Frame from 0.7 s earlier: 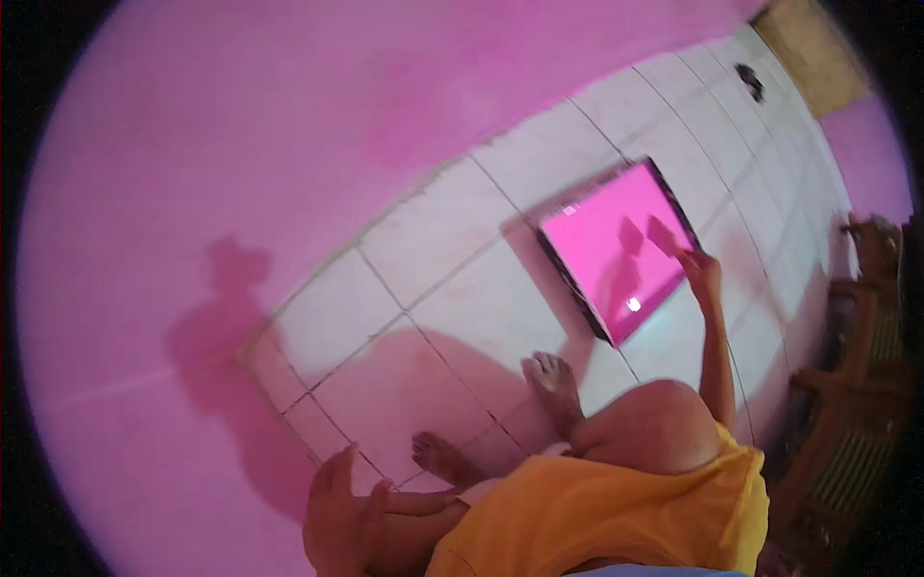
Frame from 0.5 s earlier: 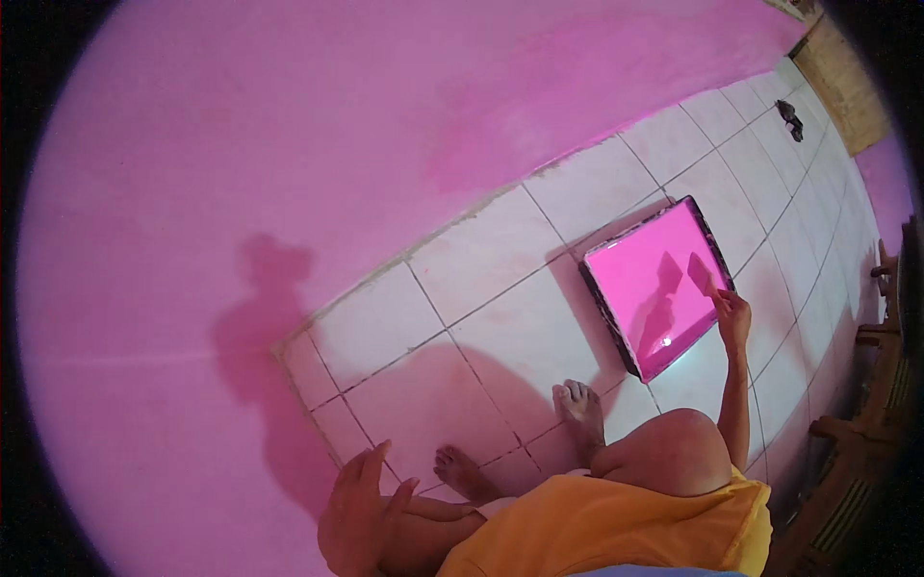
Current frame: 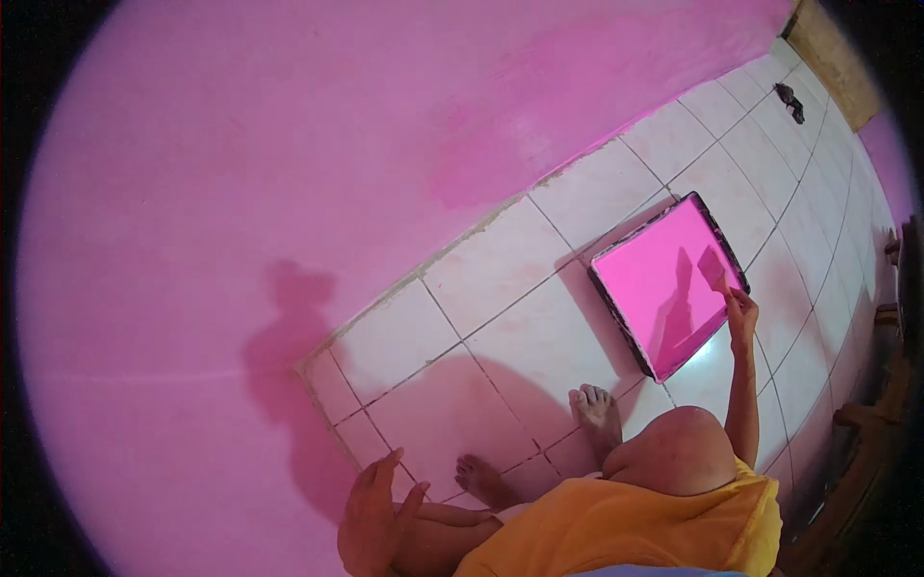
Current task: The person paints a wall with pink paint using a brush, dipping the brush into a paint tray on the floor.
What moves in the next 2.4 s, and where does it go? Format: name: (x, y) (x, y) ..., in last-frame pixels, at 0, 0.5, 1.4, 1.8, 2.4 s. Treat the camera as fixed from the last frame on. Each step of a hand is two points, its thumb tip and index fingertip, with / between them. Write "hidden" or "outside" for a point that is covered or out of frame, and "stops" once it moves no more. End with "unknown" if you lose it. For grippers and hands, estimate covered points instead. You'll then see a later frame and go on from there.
paintbrush with pink-coated bristles: (718, 277) (621, 147) (584, 96) (494, 157) (514, 147)
left hand: (419, 486)/(399, 455) (410, 483)/(385, 451) (402, 499)/(381, 468) stops
right hand: (726, 290)/(725, 288) (644, 179)/(632, 166) (585, 120)/(587, 109) (512, 169)/(505, 159) (532, 163)/(530, 152)

